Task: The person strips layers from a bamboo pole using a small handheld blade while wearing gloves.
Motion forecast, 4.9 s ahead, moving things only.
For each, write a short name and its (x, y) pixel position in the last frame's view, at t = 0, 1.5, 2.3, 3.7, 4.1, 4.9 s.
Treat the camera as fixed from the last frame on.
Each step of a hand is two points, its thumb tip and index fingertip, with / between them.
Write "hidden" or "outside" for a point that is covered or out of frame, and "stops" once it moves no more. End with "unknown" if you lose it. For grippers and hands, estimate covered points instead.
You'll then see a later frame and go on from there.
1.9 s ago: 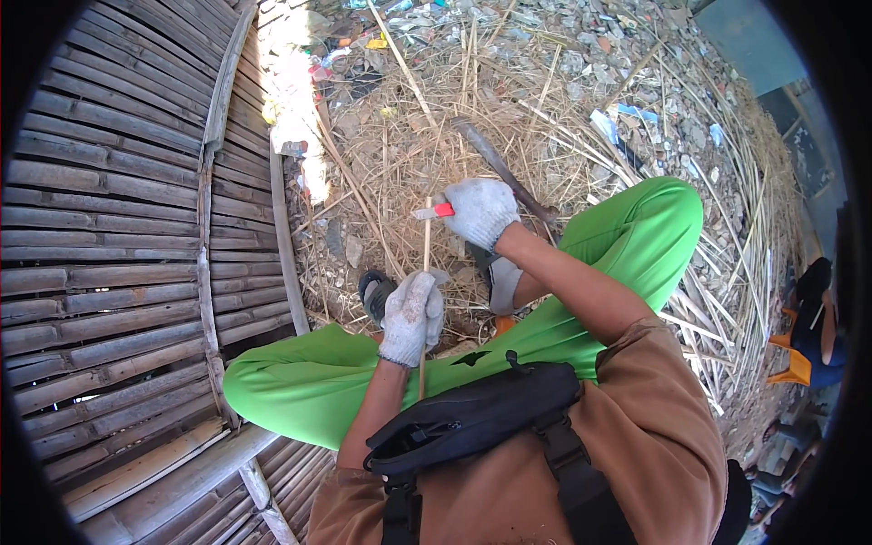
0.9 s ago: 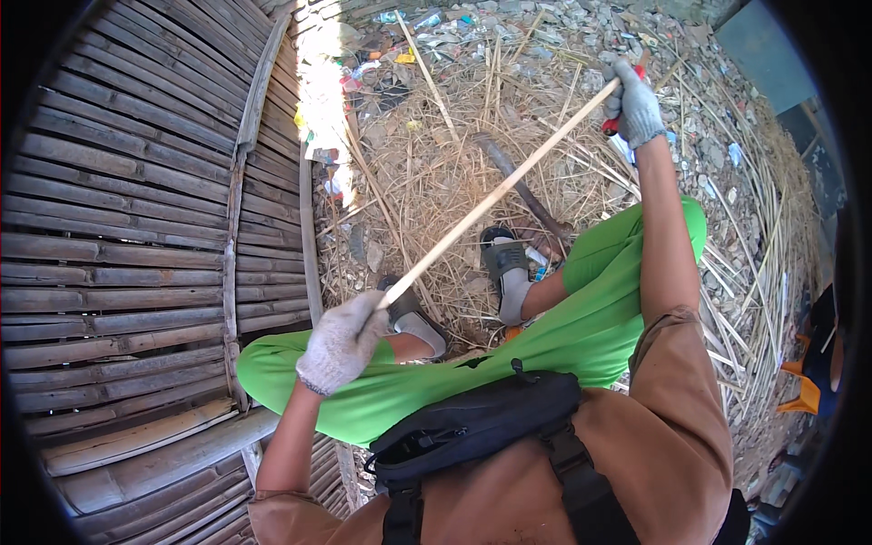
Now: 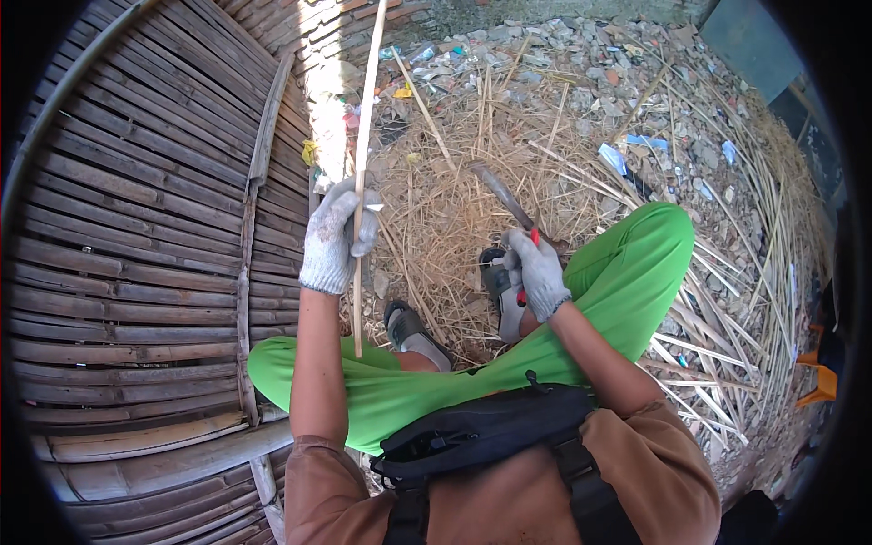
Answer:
long thin bamboo strip: (362, 150) (442, 260) (455, 258) (448, 253) stops
red utility knife: (533, 245) (464, 241) (455, 313) (462, 280) (454, 281) (448, 301)
left hand: (352, 194)/(363, 180) (412, 339)/(431, 335) (431, 326)/(445, 326) (424, 329)/(438, 329) (416, 328)/(430, 328) (416, 328)/(429, 331)
right hand: (516, 231)/(508, 243) (450, 244)/(468, 254) (445, 317)/(465, 316) (451, 289)/(474, 289) (446, 289)/(467, 287) (441, 308)/(460, 304)

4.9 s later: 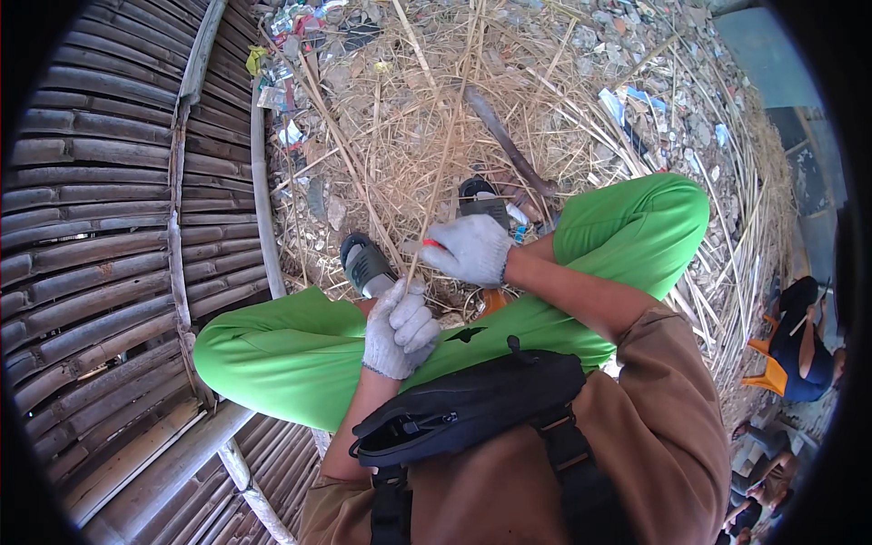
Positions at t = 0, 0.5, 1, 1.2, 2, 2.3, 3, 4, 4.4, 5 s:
long thin bamboo strip: (435, 191) (436, 186) (433, 181) (434, 183) (445, 186) (441, 187) (445, 184) (445, 178) (450, 174) (448, 181)
red utility knife: (432, 244) (449, 187) (444, 168) (453, 150) (436, 247) (444, 210) (458, 178) (457, 162) (459, 159) (442, 237)
left hand: (397, 282)/(417, 287) (396, 280)/(411, 284) (390, 282)/(404, 286) (392, 277)/(409, 282) (408, 280)/(420, 292) (405, 281)/(425, 288) (408, 280)/(430, 287) (400, 278)/(417, 284) (412, 276)/(431, 282) (429, 270)/(437, 269)
right hand: (425, 253)/(445, 247) (440, 195)/(457, 195) (434, 176)/(447, 175) (445, 159)/(458, 160) (432, 248)/(453, 247) (438, 217)/(459, 221) (450, 184)/(470, 189) (446, 168)/(468, 173) (453, 165)/(467, 166) (437, 245)/(452, 241)

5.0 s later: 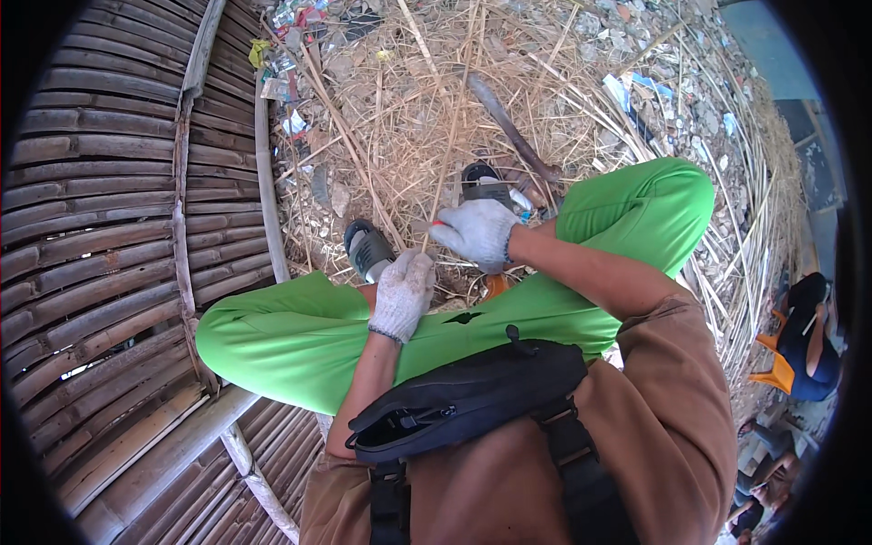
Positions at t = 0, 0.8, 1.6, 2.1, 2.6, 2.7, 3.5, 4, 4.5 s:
long thin bamboo strip: (446, 168) (441, 165) (442, 167) (440, 166) (444, 164) (445, 164) (419, 158) (457, 132) (447, 111)
red utility knife: (440, 223) (453, 149) (444, 187) (444, 190) (458, 140) (458, 143) (463, 153) (465, 128) (473, 131)
left hand: (428, 256)/(436, 255) (420, 256)/(430, 258) (417, 257)/(428, 260) (417, 255)/(427, 261) (415, 254)/(428, 260) (414, 256)/(427, 262) (372, 332)/(372, 321) (408, 300)/(405, 281) (406, 263)/(402, 252)
right hand: (435, 231)/(451, 228) (444, 155)/(457, 158) (438, 196)/(453, 199) (434, 201)/(454, 204) (452, 145)/(468, 150) (450, 149)/(466, 156) (444, 158)/(441, 174) (441, 131)/(435, 148) (445, 133)/(453, 163)

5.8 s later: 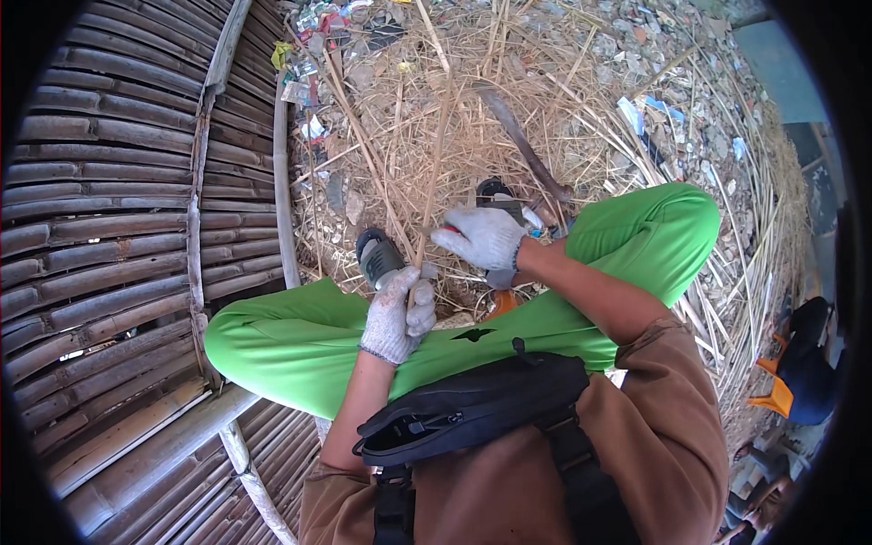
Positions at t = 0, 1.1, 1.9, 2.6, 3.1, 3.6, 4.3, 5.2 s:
red utility knife: (451, 229) (447, 170) (439, 199) (441, 209) (440, 221) (448, 167) stops
right hand: (434, 240)/(459, 233) (435, 174)/(454, 179) (431, 210)/(454, 210) (435, 221)/(455, 220) (435, 231)/(456, 230) (439, 174)/(458, 178) (443, 173)/(462, 176) (443, 169)/(463, 166)

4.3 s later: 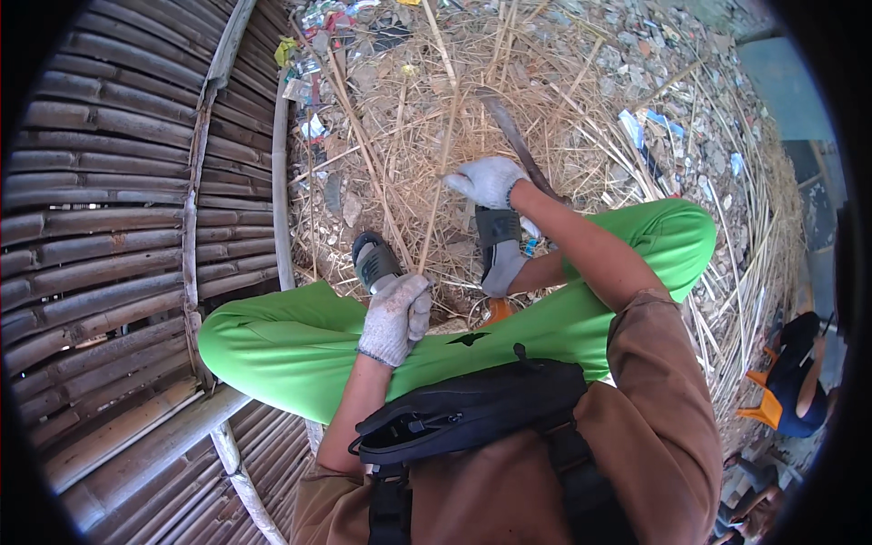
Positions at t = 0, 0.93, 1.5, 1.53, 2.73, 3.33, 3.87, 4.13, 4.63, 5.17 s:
long thin bamboo strip: (440, 187) (428, 185) (430, 185) (429, 184) (417, 182) stops
red utility knife: (454, 173) (452, 168) (442, 215) (441, 213) (440, 193) (433, 206) (435, 169) (432, 188) (435, 209) (435, 213)
left hand: (419, 278)/(428, 284) (424, 273)/(432, 276) (424, 277)/(434, 273) (424, 276)/(433, 273) (412, 273)/(423, 272) stops
right hand: (447, 181)/(465, 184) (447, 176)/(466, 174) (438, 224)/(458, 221) (438, 222)/(459, 219) (436, 201)/(457, 201) (426, 217)/(452, 212) (429, 177)/(450, 172) (425, 198)/(450, 194) (425, 225)/(454, 220) (428, 229)/(456, 223)

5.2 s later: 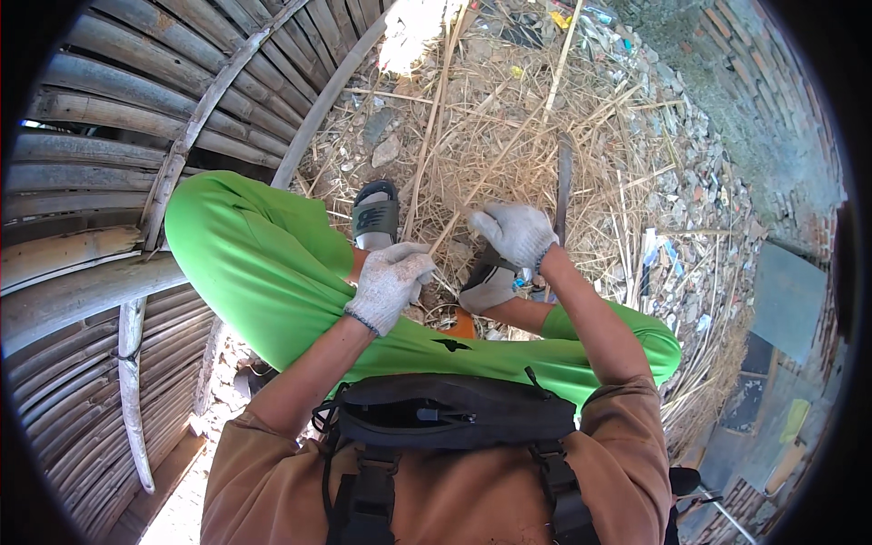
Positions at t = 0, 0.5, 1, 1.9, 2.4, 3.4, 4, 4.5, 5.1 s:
long thin bamboo strip: (484, 177) (484, 181) (480, 183) (482, 182) (480, 182) (507, 138) (563, 108) (579, 142) (563, 103)
red utility knife: (478, 210) (484, 195) (455, 234) (485, 193) (466, 222) (529, 210) (563, 142) (629, 162) (549, 149)
left hand: (428, 258)/(431, 254) (430, 261)/(434, 255) (431, 261)/(434, 254) (430, 263)/(434, 259) (432, 269)/(429, 256) (429, 270)/(430, 245) (413, 291)/(415, 264) (403, 322)/(419, 291) (427, 265)/(435, 249)
right hand: (468, 221)/(487, 230) (478, 201)/(493, 211) (455, 234)/(475, 245) (475, 199)/(493, 207) (462, 228)/(481, 236) (511, 212)/(525, 220) (536, 134)/(526, 155) (588, 158)/(570, 169) (523, 142)/(528, 155)

